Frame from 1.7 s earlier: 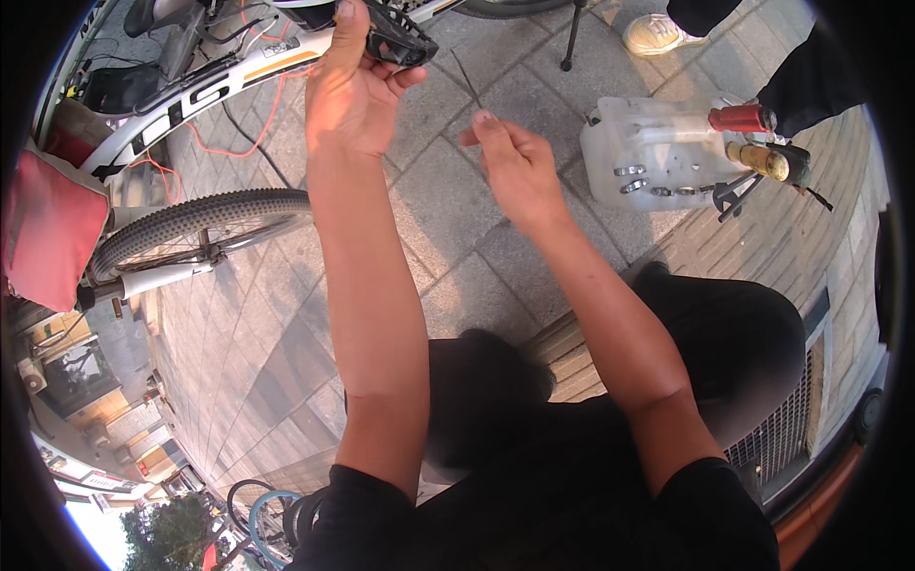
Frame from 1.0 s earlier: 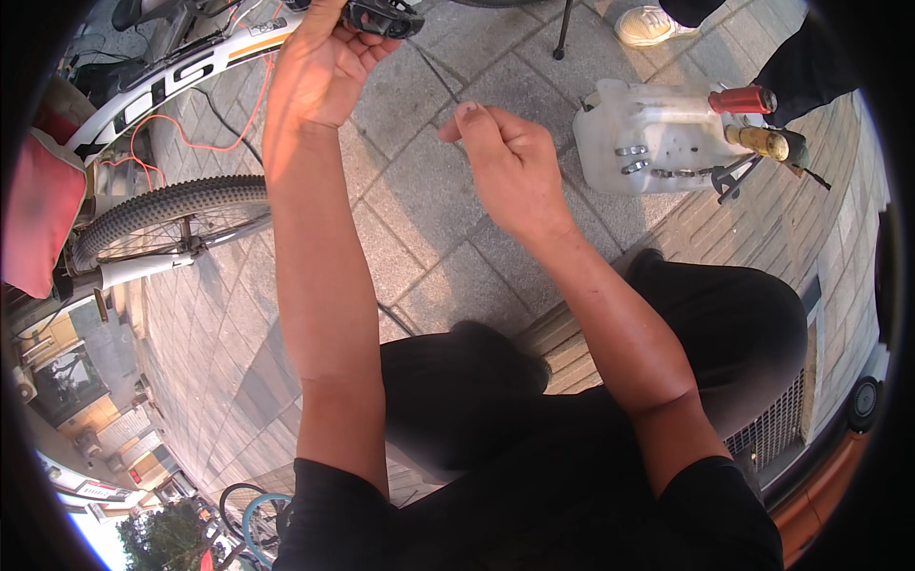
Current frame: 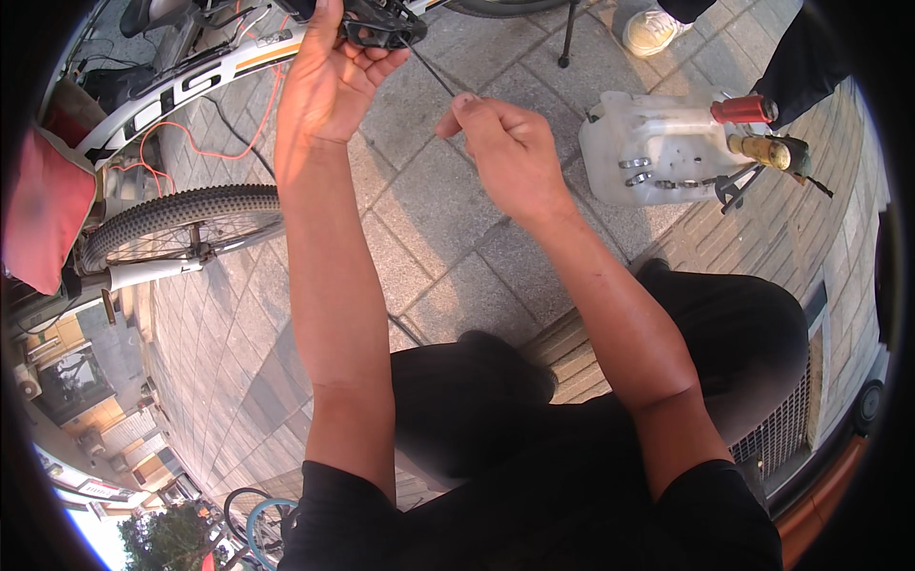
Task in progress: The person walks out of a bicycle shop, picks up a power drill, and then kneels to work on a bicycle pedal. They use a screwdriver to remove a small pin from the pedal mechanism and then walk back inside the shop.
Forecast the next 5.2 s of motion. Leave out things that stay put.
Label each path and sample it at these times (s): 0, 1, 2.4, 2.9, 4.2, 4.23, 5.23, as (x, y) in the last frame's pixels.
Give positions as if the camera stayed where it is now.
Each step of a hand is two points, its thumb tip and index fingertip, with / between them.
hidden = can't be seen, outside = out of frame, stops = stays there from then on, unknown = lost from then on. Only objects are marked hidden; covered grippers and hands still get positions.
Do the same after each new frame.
black bicycle pedal: (383, 26) (380, 36) (383, 42) (378, 44) (376, 42) stops
thin metal pick with loop handle: (452, 94) (451, 78) (457, 92) (445, 99) (440, 103) stops
left hand: (324, 1)/(361, 11) (323, 5)/(363, 14) (318, 33)/(363, 31) (316, 39)/(363, 34) (310, 36)/(355, 30) (307, 37)/(352, 31) (312, 40)/(359, 33)
right hand: (466, 101)/(445, 135) (461, 84)/(452, 93) (462, 99)/(453, 75) (461, 106)/(433, 85) (449, 106)/(436, 79) (447, 108)/(433, 82) (444, 110)/(443, 86)

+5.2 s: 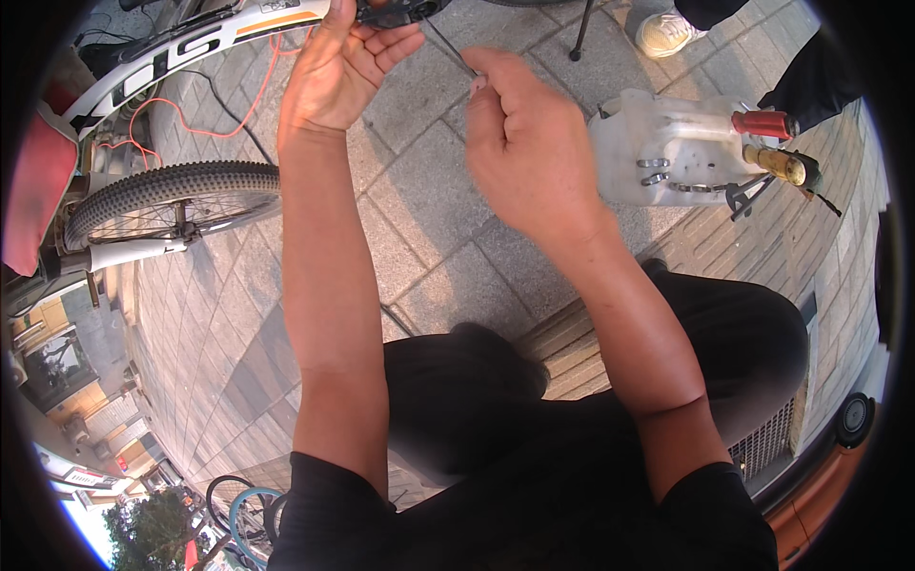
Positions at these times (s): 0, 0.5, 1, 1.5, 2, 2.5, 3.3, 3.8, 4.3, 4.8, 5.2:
black bicycle pedal: (397, 10) (400, 8) (395, 7) (405, 2) (401, 1) outside outside outside outside (387, 6) (383, 9)
thin metal pick with loop handle: (473, 74) (474, 63) (466, 64) (479, 60) (478, 53) (481, 54) (480, 45) (493, 40) (500, 55) (482, 52) (462, 39)
left hand: outside outside outside outside outside outside outside outside (348, 7)/outside (322, 14)/outside (315, 7)/(371, 1)
right hand: (484, 85)/(483, 59) (490, 80)/(468, 69) (478, 72)/(453, 53) (485, 70)/(467, 49) (496, 65)/(461, 45) (489, 65)/(472, 43) (493, 52)/(471, 37) (513, 55)/(488, 41) (515, 72)/(499, 47) (504, 59)/(477, 47) (498, 79)/(491, 56)

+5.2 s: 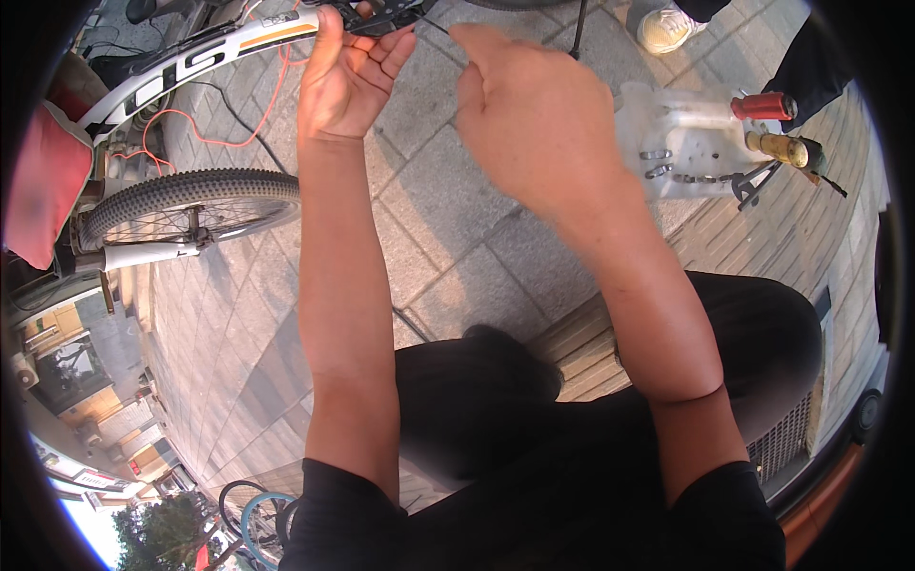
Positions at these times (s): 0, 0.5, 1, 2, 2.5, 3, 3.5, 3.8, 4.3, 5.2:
black bicycle pedal: (382, 14) (382, 3) outside outside outside outside outside outside outside outside
thin metal pick with loop handle: (452, 37) (463, 67) (494, 52) (489, 46) (511, 34) (526, 61) (508, 126) (495, 136) (504, 195) (527, 245)
left hand: (317, 15)/(370, 7) (320, 14)/(363, 10) (333, 1)/outside outside outside outside outside outside outside outside
right hand: (488, 72)/(482, 52) (467, 70)/(446, 59) (485, 56)/(464, 39) (469, 62)/(462, 30) (491, 45)/(489, 21) (518, 65)/(489, 54) (505, 127)/(491, 131) (498, 137)/(486, 139) (508, 196)/(512, 200) (532, 248)/(541, 249)

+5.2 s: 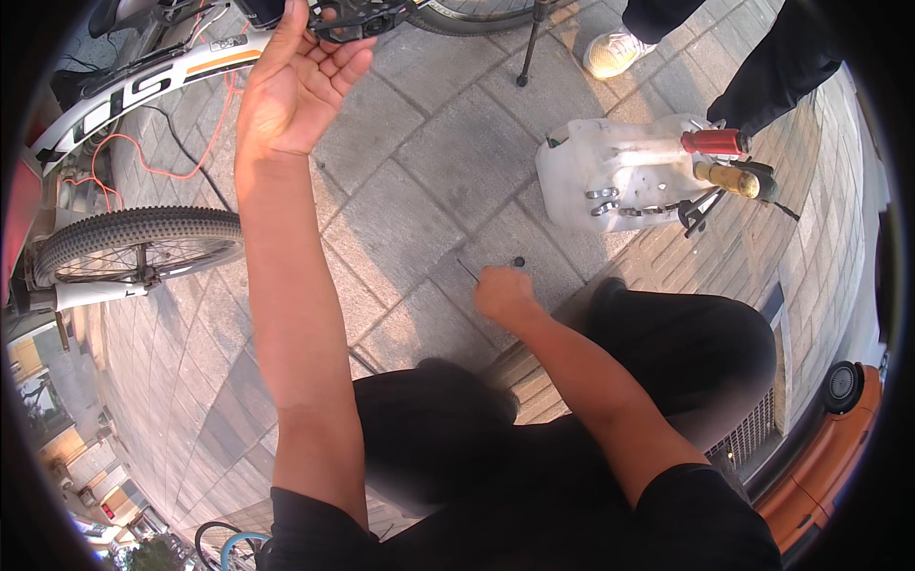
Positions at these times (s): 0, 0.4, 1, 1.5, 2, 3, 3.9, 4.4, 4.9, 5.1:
black bicycle pedal: (353, 17) (364, 3) (373, 1) (375, 27) (402, 15) outside (410, 1) stops
slim T-handle socket wrench: (699, 211) (699, 211) (699, 211) (699, 211) (701, 212) (797, 248) (819, 246) (828, 248) (818, 244) (813, 243)
left hand: (290, 7)/(332, 18) outside/(331, 11) (300, 2)/(347, 12) (312, 27)/(346, 30) (346, 14)/(379, 15) (340, 5)/outside (354, 9)/(390, 12) (352, 9)/(388, 11) (348, 15)/(381, 14) (355, 12)/(390, 14)
right hand: (480, 288)/(490, 286) (489, 283)/(490, 281) (485, 290)/(484, 287) (601, 137)/(623, 157) (718, 203)/(713, 215) (843, 277)/(837, 295) (865, 260)/(852, 257) (860, 253)/(849, 250) (861, 252)/(849, 253) (841, 248)/(834, 238)

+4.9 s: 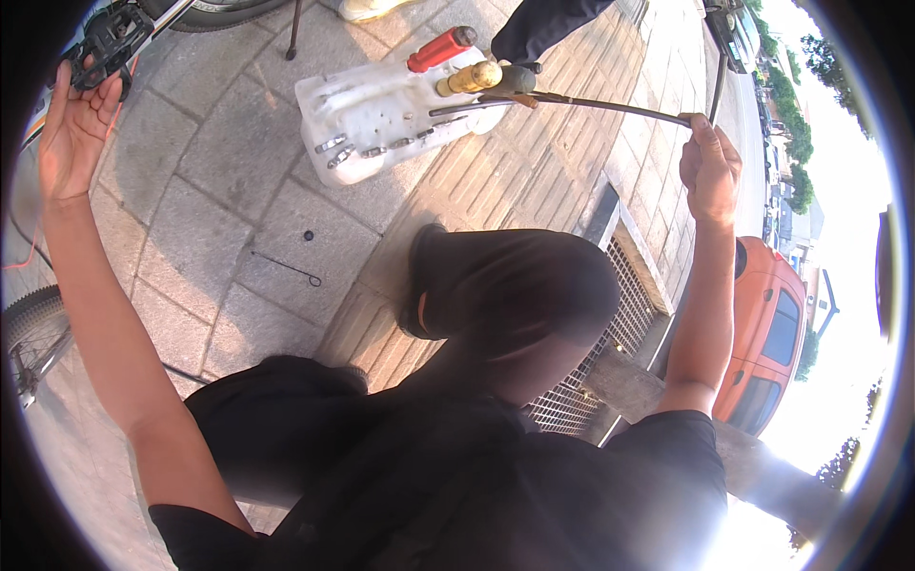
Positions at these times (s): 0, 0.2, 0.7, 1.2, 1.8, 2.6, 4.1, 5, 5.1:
black bicycle pedal: (109, 44) (110, 42) (105, 57) (91, 81) (89, 94) (77, 72) (81, 65) (112, 28) (115, 27)
slim T-handle socket wrench: (603, 104) (583, 102) (431, 134) stops
long T-handle socket wrench: (460, 108) (460, 108) (460, 108) (533, 119) (625, 119) outside (206, 136) (605, 139) (596, 138)
right hand: (702, 119)/(683, 124) (665, 115)/(654, 109) (522, 127)/(515, 105) (562, 137)/(598, 151) (713, 103)/(713, 143) (459, 69)/(358, 124) (215, 252)/(217, 262) (698, 149)/(695, 166) (691, 146)/(688, 164)

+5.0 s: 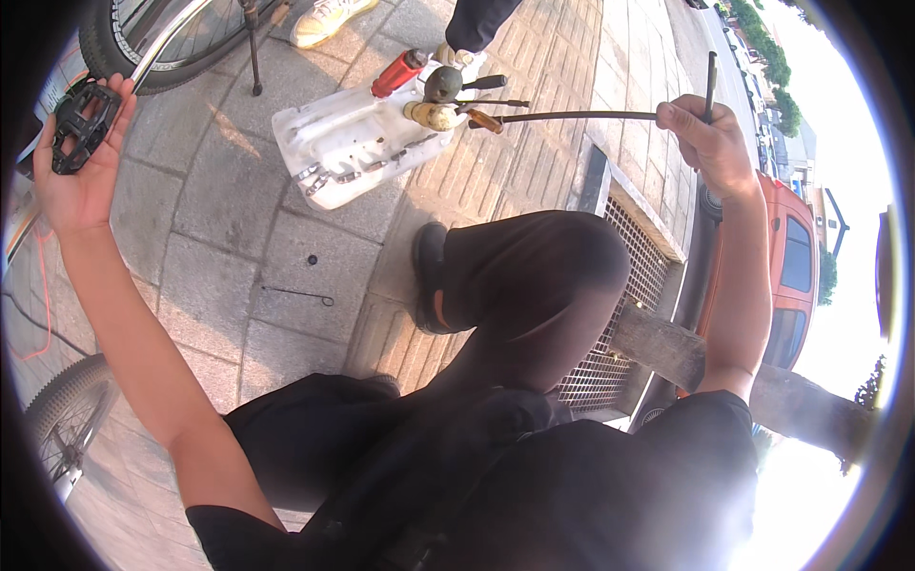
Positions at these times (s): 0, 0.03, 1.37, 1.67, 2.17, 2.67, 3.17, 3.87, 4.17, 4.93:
black bicycle pedal: (83, 126) (85, 124) (85, 152) (92, 134) hidden hidden hidden hidden (51, 192) hidden
long T-handle socket wrench: (575, 114) (565, 116) (557, 131) (562, 128) (554, 138) (550, 142) (500, 160) (462, 88) (531, 80) (531, 80)
left hand: (65, 109)/(101, 82) (65, 109)/(101, 81) (47, 129)/(95, 88) (63, 113)/(105, 89) unknown
right hand: (663, 109)/(665, 126) (656, 108)/(658, 125) (631, 145)/(634, 143) (635, 146)/(637, 145) (624, 159)/(629, 157) (630, 156)/(632, 176) (571, 220)/(583, 220) (497, 74)/(519, 65) (359, 275)/(319, 250) (335, 342)/(345, 318)

